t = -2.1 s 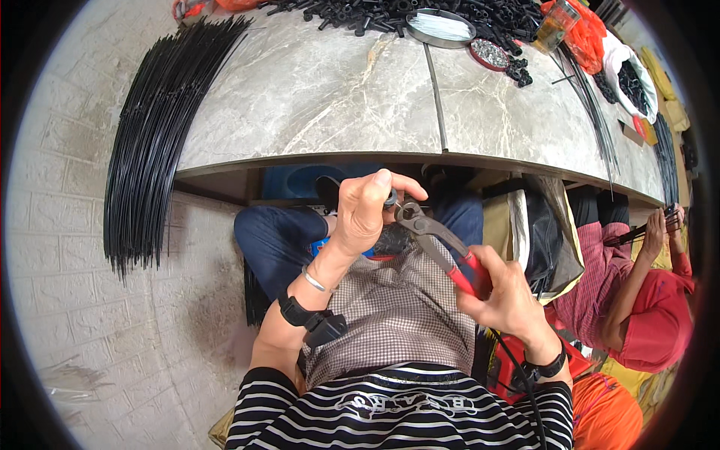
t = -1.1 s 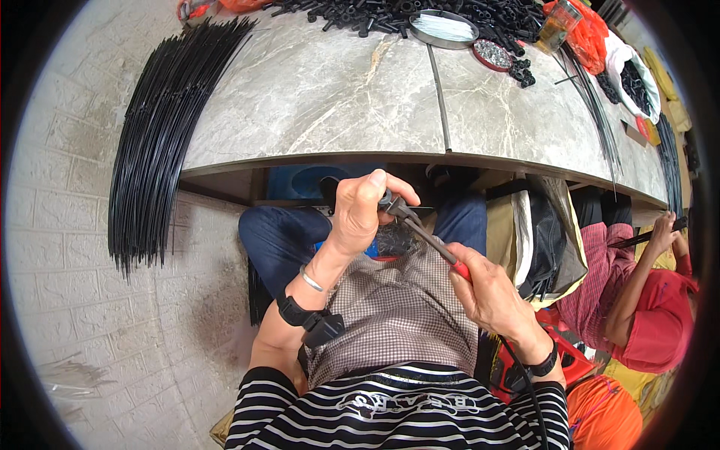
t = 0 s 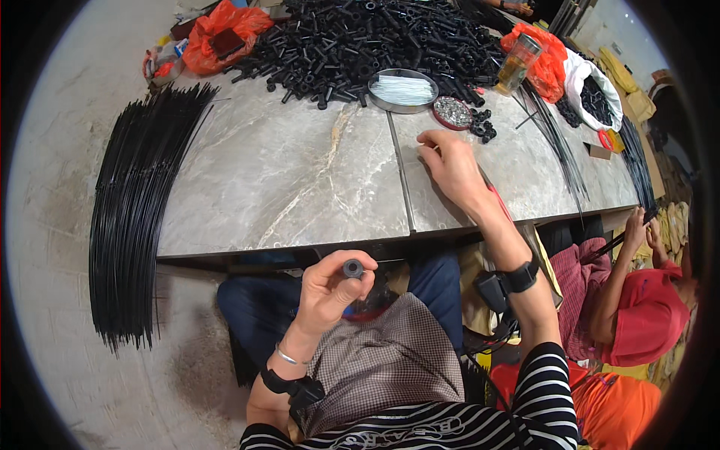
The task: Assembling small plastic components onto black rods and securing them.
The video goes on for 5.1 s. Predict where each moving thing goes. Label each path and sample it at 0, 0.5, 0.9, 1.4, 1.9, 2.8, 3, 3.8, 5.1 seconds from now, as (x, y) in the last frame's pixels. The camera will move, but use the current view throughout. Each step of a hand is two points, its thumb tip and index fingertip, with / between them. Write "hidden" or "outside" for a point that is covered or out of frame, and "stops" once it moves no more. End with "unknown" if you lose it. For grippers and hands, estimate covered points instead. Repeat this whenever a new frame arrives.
red-handled pincers: (493, 191) (493, 191) (493, 191) (493, 191) (493, 191) (493, 191) (493, 191) (480, 182) (407, 339)
black rod bundle with plastic cap: (354, 273) (348, 273) (348, 283) (379, 303) (383, 302) (379, 305) (382, 307) (361, 290) (349, 294)
thin metal wire pin: hidden hidden (416, 232) (398, 299) (396, 300) (392, 302) (394, 304) (389, 284) hidden
left hand: (355, 288)/(369, 264) (354, 285)/(364, 263) (358, 285)/(363, 270) (388, 312)/(392, 283) (393, 314)/(394, 281) (389, 318)/(392, 283) (390, 319)/(395, 285) (345, 278)/(381, 279) (323, 265)/(370, 292)
right hand: (425, 151)/(425, 140) (413, 143)/(416, 141) (433, 204)/(428, 208) (411, 301)/(413, 289) (405, 304)/(410, 286) (400, 304)/(405, 289) (400, 307)/(405, 290) (481, 207)/(502, 181) (424, 342)/(411, 357)

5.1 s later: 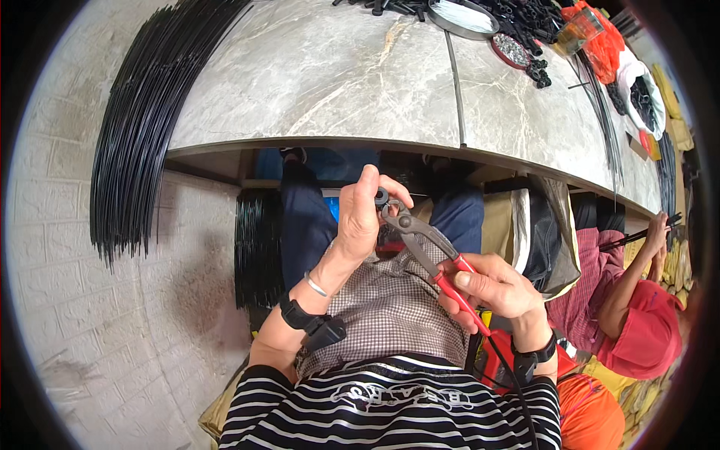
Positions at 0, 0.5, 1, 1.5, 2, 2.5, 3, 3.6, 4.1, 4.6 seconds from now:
red-handled pincers: (440, 263) (437, 270) (440, 268) (433, 258) (538, 143) (550, 141) stops
black rod bundle with plastic cap: (382, 201) (382, 206) (379, 203) (381, 197) (388, 188) (509, 251) (377, 240) (260, 241) hidden hidden
left hand: (359, 163)/(404, 206) (366, 172)/(403, 211) (361, 167)/(401, 202) (364, 164)/(405, 200) (407, 198)/(404, 183) (516, 281)/(524, 222) (339, 264)/(332, 243) (262, 272)/(254, 275) (290, 286)/(287, 283) (285, 252)/(282, 245)
right hand: (459, 270)/(438, 287) (450, 278)/(441, 302) (460, 283)/(445, 299) (440, 282)/(434, 287) (538, 166)/(550, 144) (442, 251)/(444, 196) (461, 263)/(462, 185) (439, 236)/(436, 215) (441, 245)/(440, 229) (439, 248)/(436, 232)

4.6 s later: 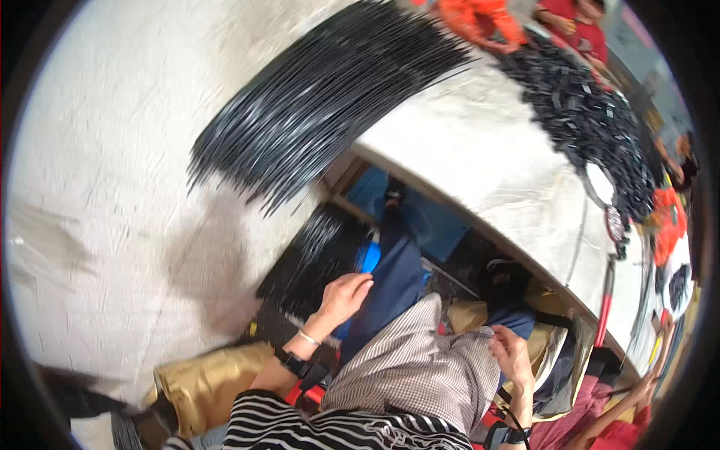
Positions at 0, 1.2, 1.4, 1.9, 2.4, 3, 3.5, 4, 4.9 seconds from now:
glass tea bottle: (650, 222) (652, 220) (649, 217) (663, 230) (630, 372) (540, 406) (539, 386) (557, 358) hidden
round metal bottle lid: hidden (670, 213) (668, 208) (684, 228) hidden (583, 444) (592, 429) (602, 363) (501, 177)
left hand: (367, 285)/(367, 278) (515, 232)/(519, 189) (519, 233)/(521, 192) (512, 228)/(517, 190) (581, 319)/(606, 249) (519, 433)/(578, 381) (512, 406)/(574, 369) (566, 386)/(580, 306) (464, 158)/(496, 161)
right hand: (492, 342)/(494, 329) (640, 216)/(655, 227) (638, 213)/(649, 220) (650, 224)/(660, 227) (584, 371)/(611, 325) (495, 401)/(526, 357) (501, 381)/(532, 336) (516, 370)/(540, 323) outside/(648, 397)

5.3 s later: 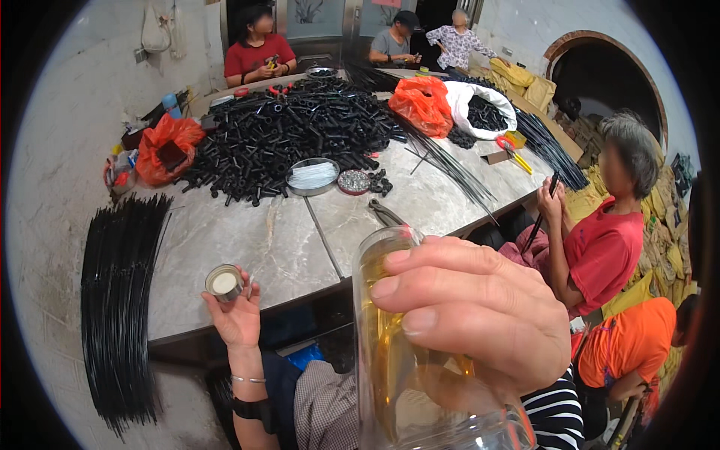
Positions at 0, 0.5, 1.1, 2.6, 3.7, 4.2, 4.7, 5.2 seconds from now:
glass tea bottle: (425, 354) (452, 367) (478, 385) (485, 408) (445, 358) (355, 310) (348, 313) (365, 357)
round metal bottle lid: (225, 282) (226, 281) (228, 282) hidden (232, 282) (281, 294) (335, 315) (374, 350)
right hand: (406, 363)/(413, 321) (426, 382)/(457, 347) (439, 435)/(485, 376) outside/(497, 402) (424, 348)/(416, 283) (368, 338)/(351, 288) (367, 335)/(355, 294) (381, 372)/(346, 340)

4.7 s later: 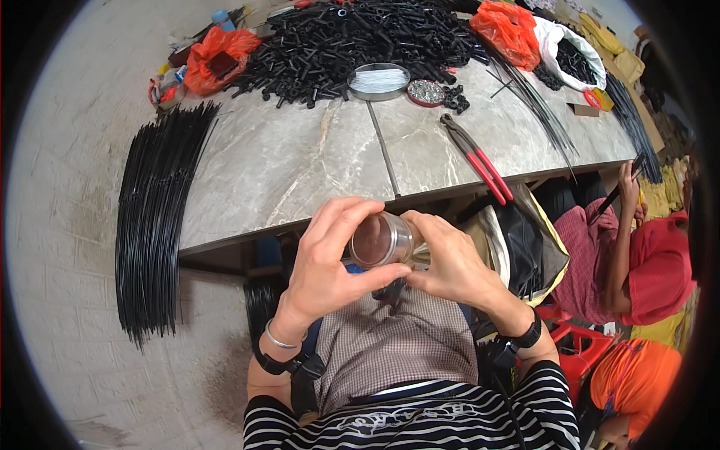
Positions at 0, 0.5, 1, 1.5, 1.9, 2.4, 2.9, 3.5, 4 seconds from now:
glass tea bottle: (396, 238) (406, 294) (413, 256) (408, 297) (497, 247) (540, 81) (492, 54) (486, 47) (490, 43)
round metal bottle lid: (376, 240) (415, 297) (407, 249) (429, 300) (517, 231) (559, 61) (503, 33) (495, 27) (497, 22)
left hand: (399, 270)/(380, 206) (377, 326)/(412, 256) (396, 294)/(377, 198) (391, 337)/(409, 243) (336, 221)/(314, 176) (353, 209)/(330, 176) (363, 222)/(330, 190) (365, 227)/(332, 192) (365, 219)/(334, 186)
right hand: (412, 268)/(408, 218) (416, 316)/(387, 270) (419, 279)/(409, 232) (423, 326)/(390, 275) (484, 284)/(469, 222) (529, 90)/(538, 78) (483, 56)/(494, 52) (475, 49)/(491, 45) (514, 88)/(511, 86)

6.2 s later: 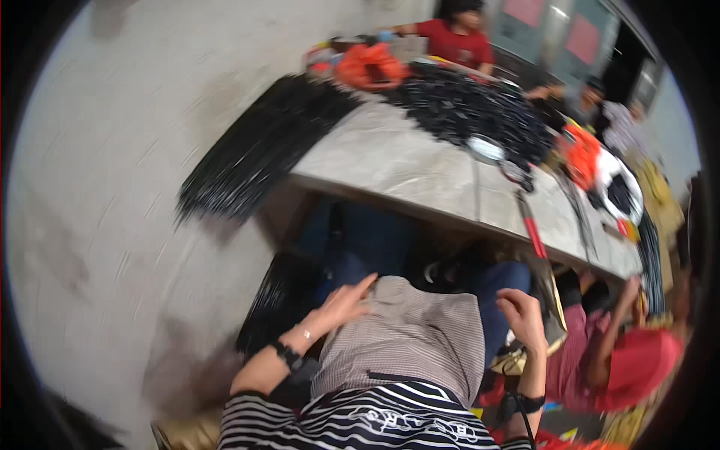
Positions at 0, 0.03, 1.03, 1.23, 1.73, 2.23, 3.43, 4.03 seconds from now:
bunch of loose black umbrella ribs: hidden hidden hidden hidden hidden (251, 131) (266, 41) (461, 153)
left hand: (360, 308)/(362, 286) (364, 301)/(364, 272) (253, 154)/(241, 146) (249, 152)/(242, 145) (249, 148)/(242, 144) (257, 131)/(255, 141) (260, 63)/(260, 73) (472, 176)/(472, 179)
right hand: (499, 301)/(496, 293) (501, 299)/(498, 291) (468, 293)/(464, 287) (467, 295)/(463, 290) (466, 302)/(463, 298) (465, 302)/(463, 298) (468, 301)/(465, 297) (467, 228)/(458, 216)

